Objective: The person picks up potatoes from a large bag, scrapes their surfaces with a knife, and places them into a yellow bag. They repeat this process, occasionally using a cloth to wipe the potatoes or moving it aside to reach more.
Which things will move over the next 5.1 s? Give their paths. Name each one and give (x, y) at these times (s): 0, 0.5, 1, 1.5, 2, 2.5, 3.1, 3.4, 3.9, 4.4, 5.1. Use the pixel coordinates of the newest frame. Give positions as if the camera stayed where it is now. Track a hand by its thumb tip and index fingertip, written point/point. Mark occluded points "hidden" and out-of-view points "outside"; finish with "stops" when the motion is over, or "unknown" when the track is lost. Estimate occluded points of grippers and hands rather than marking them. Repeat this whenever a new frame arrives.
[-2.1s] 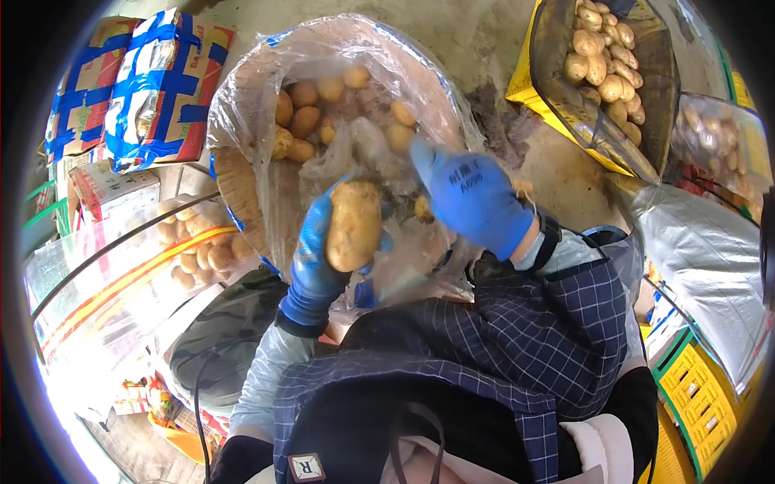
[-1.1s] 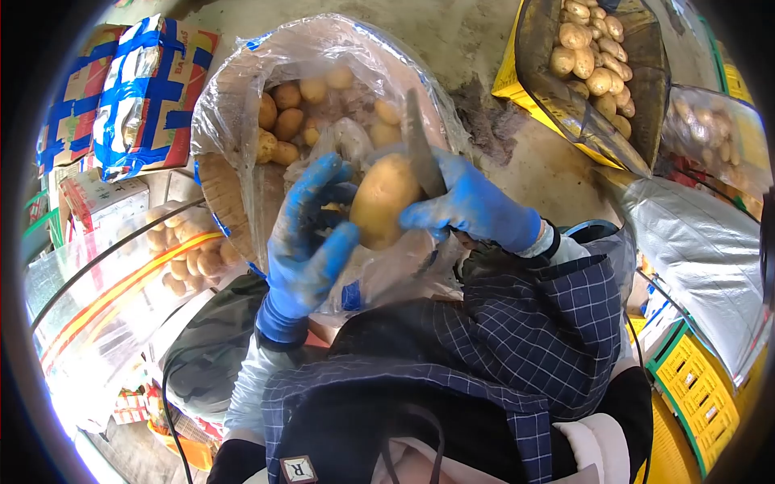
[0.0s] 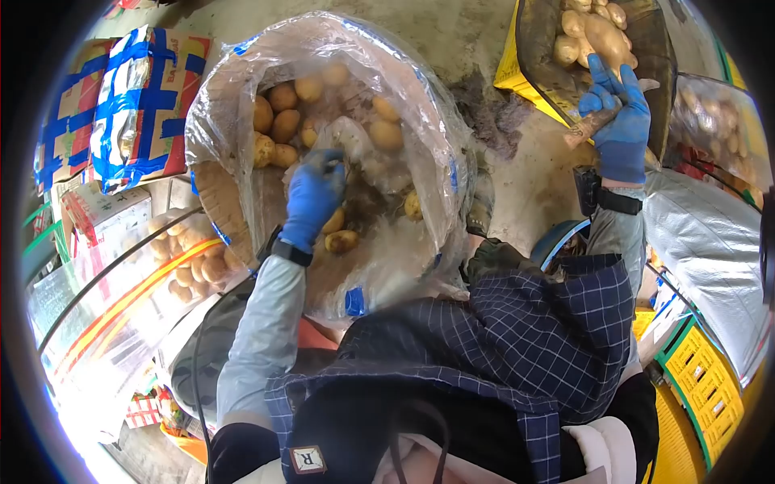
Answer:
wooden-handled knife: (602, 116) (559, 121) (542, 124) (527, 118) (431, 150) (389, 173) (376, 175) (388, 161) (536, 139) (629, 149) (422, 205)
large oblong potato: (605, 42) (587, 48) stops
large potato with a dark crack: hidden (350, 139) (358, 140) (341, 126) (318, 167) (293, 205) (312, 207) (322, 209) (486, 110) (645, 75) (645, 75)
oval yellow potato: (341, 241) (341, 241) (341, 241) (341, 241) (341, 241) hidden hidden hidden hidden hidden (340, 214)
left hand: (343, 170)/(341, 150) (325, 234)/(324, 224) (352, 153)/(366, 121) (360, 154)/(360, 118) (280, 141)/(336, 129) (244, 182)/(315, 168) (260, 181)/(325, 166) (276, 178)/(337, 169) (350, 235)/(342, 228) (364, 243)/(354, 233) (304, 189)/(363, 199)
right hand: (619, 69)/(596, 53) (556, 81)/(529, 67) (538, 88)/(508, 76) (513, 93)/(486, 89) (439, 158)/(439, 118) (402, 174)/(388, 150) (403, 173)/(395, 154) (403, 162)/(397, 124) (514, 114)/(510, 131) (644, 119)/(631, 99) (389, 219)/(362, 156)

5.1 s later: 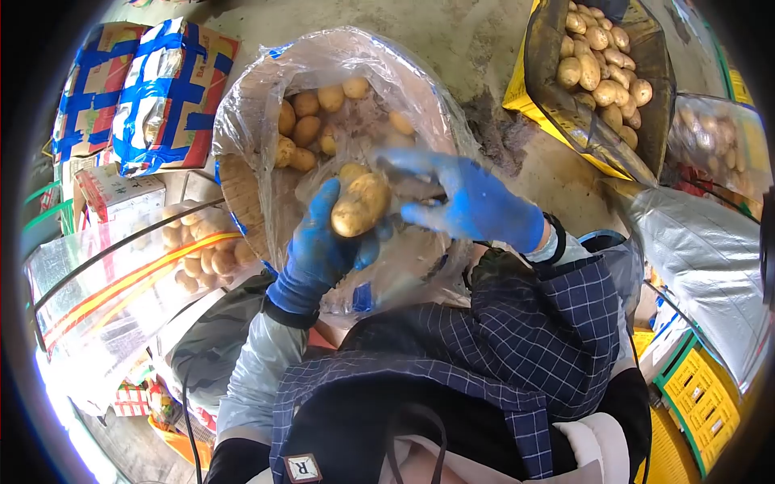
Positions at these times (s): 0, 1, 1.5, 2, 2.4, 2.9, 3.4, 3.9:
wooden-handled knife: (434, 200) (477, 211) (663, 254) (545, 270) (357, 283) (362, 202) (365, 157) (365, 176)
oval yellow potato: (360, 204) (463, 132) (735, 219) hidden hidden hidden hidden hidden
round dirt-stained potato: hidden (344, 220) (338, 215) (288, 332) (249, 389) (291, 239) (288, 180) (268, 202)
left hand: (329, 180)/(380, 195) (331, 209)/(321, 207) (345, 228)/(327, 211) (260, 353)/(307, 227) (237, 401)/(249, 277) (282, 254)/(308, 200) (287, 207)/(303, 156) (239, 217)/(278, 173)
right hand: (404, 211)/(384, 154) (482, 158)/(437, 160) (721, 241)/(693, 188) unknown

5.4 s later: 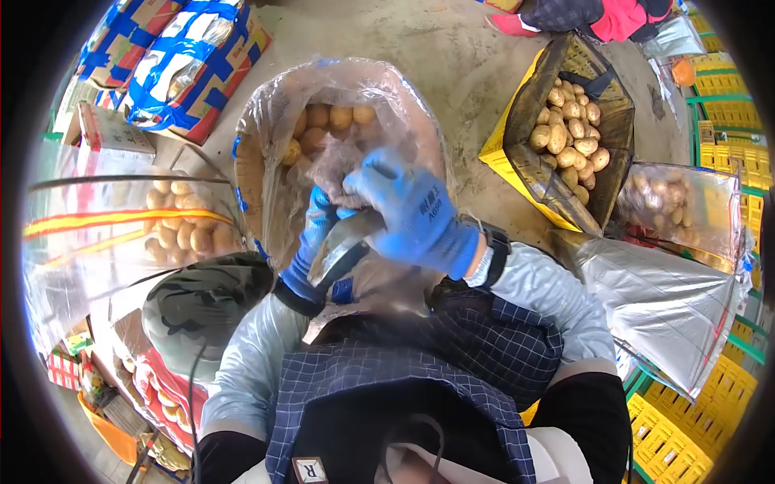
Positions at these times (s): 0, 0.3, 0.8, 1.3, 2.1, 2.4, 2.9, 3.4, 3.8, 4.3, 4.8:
wooden-handled knife: (344, 244) (356, 205) (441, 137) (399, 154) (431, 144) (437, 160) (447, 162) (486, 140) (448, 145) (464, 160) (487, 133)
dirty gray-purple cloth: (339, 167) (336, 152) (411, 191) (418, 220) (419, 200) (431, 215) (421, 218) (436, 196) (428, 222) (419, 228) (439, 206)
blemished yellow potato: (398, 235) (398, 235) (398, 235) (398, 235) (398, 235) (398, 235) (383, 229) (361, 219) (330, 247) hidden hidden
left hand: (355, 207)/(365, 192) (341, 213)/(354, 180) (303, 168)/(369, 182) (314, 170)/(373, 193) unknown
right hand: (352, 220)/(353, 190) (341, 204)/(350, 185) (392, 142)/(403, 141) (377, 159)/(384, 146) (415, 156)/(421, 149) (420, 176)/(428, 169) (427, 174)/(430, 175) (457, 145)/(452, 145) (416, 176)/(418, 156) (429, 187)/(434, 175) (454, 147)/(461, 144)

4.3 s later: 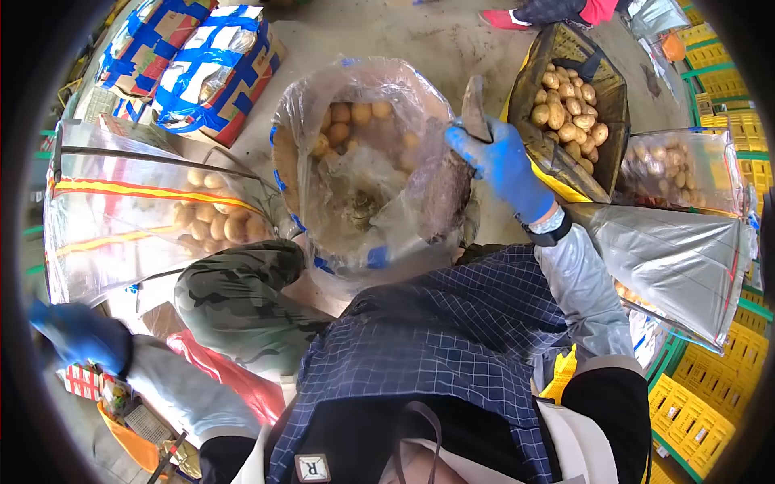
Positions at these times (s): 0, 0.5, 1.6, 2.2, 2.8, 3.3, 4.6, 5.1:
wooden-handled knife: (475, 115) (489, 95) (449, 114) (439, 150) (443, 137) (444, 130) (471, 89) (483, 100)
dirty gray-purple cloth: (443, 194) (459, 160) (451, 166) (442, 201) (451, 178) (444, 173) (460, 153) (472, 166)
round golden potato: (409, 158) (409, 158) (375, 138) (372, 120) hidden hidden hidden hidden
small cracked potato: (400, 178) (400, 178) (400, 178) (400, 178) (404, 178) (389, 144) (382, 224) (382, 224)
smooth oval potato: hidden hidden (422, 130) (422, 130) (422, 130) (422, 130) (422, 130) (386, 146)
left hand: (47, 282)/(39, 271) (391, 149)/(397, 127) (355, 123)/(390, 117) (360, 97)/(390, 103) (407, 180)/(407, 172) (370, 131)/(394, 129) (398, 174)/(398, 160) (369, 135)/(392, 140)
right hand: (451, 134)/(453, 132) (466, 105)/(471, 107) (441, 122)/(447, 125) (437, 161)/(440, 158) (448, 145)/(452, 143) (444, 137)/(451, 134) (463, 107)/(464, 109) (473, 117)/(473, 118)

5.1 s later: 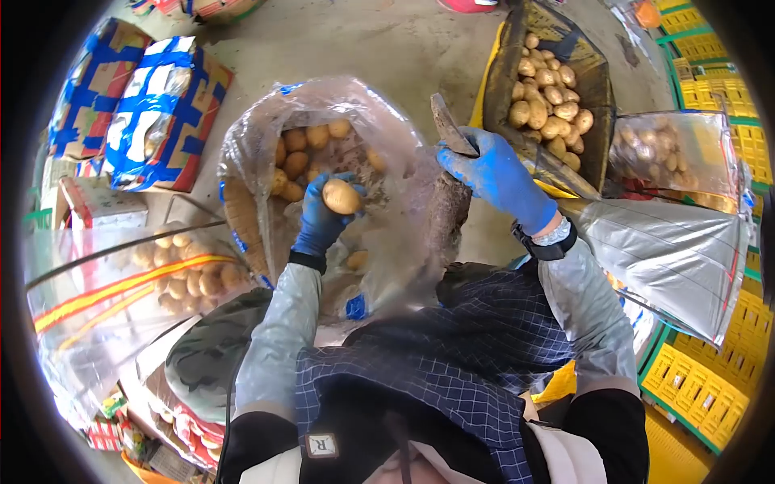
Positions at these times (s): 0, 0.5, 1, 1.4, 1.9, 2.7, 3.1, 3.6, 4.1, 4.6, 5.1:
wooden-handled knife: (452, 128) (340, 288) (357, 270) (372, 248) (391, 222) (422, 164) (442, 176) (407, 170) (350, 223) (433, 122) (449, 115)
dirty gray-purple cloth: (444, 215) (376, 311) (377, 297) (414, 296) (409, 261) (401, 230) (418, 216) (400, 206) (391, 259) (424, 217) (422, 219)
smooth oval potato: (341, 196) (325, 257) (327, 240) (400, 114) hidden hidden hidden hidden hidden hidden hidden
small oblong potato: (375, 160) hidden hidden hidden (378, 156) (358, 191) (377, 180) stops
smooth golden potato: (317, 174) (317, 174) (317, 174) (317, 174) (317, 174) (317, 174) (315, 171) (333, 153) (360, 162) (364, 184) (345, 207)
left hand: (324, 175)/(351, 175) (301, 229)/(327, 198) (345, 229)/(312, 193) (336, 101)/(384, 93) (382, 160)/(374, 146) (345, 182)/(369, 179) (321, 187)/(309, 174) (343, 164)/(328, 144) (375, 191)/(352, 145) (312, 170)/(384, 175) (312, 175)/(381, 180)
right hand: (441, 155)/(441, 150) (351, 270)/(346, 235) (361, 229)/(362, 214) (388, 247)/(397, 239) (414, 225)/(416, 204) (413, 172)/(424, 157) (427, 171)/(433, 156) (401, 165)/(409, 155) (367, 198)/(362, 159) (409, 139)/(415, 132) (417, 132)/(416, 134)

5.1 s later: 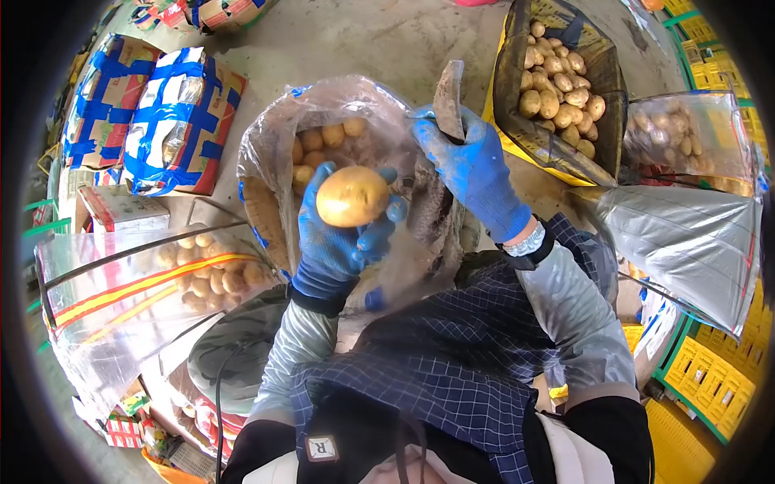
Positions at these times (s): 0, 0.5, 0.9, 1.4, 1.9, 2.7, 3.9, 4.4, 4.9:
wooden-handled knife: (449, 104) (440, 111) (427, 118) (432, 142) (428, 149) (445, 139) (409, 179) (391, 258) (404, 182)
dirty gray-purple cloth: (430, 206) (422, 203) (420, 215) (436, 202) (435, 231) (434, 196) (439, 252) (421, 286) (424, 255)
rough yellow potato: (303, 175) (303, 175) (303, 175) (329, 161) (134, 269) hidden hidden hidden hidden
round tan potato: (305, 188) (305, 188) (305, 188) (305, 188) (305, 188) hidden (402, 266) (360, 230) (354, 286)
right hand: (420, 123)/(420, 125) (412, 132)/(411, 133) (403, 143)/(407, 140) (418, 143)/(425, 131) (415, 160)/(424, 142) (425, 146)/(432, 128) (391, 180)/(398, 175) (368, 214)/(379, 194) (386, 182)/(392, 172)

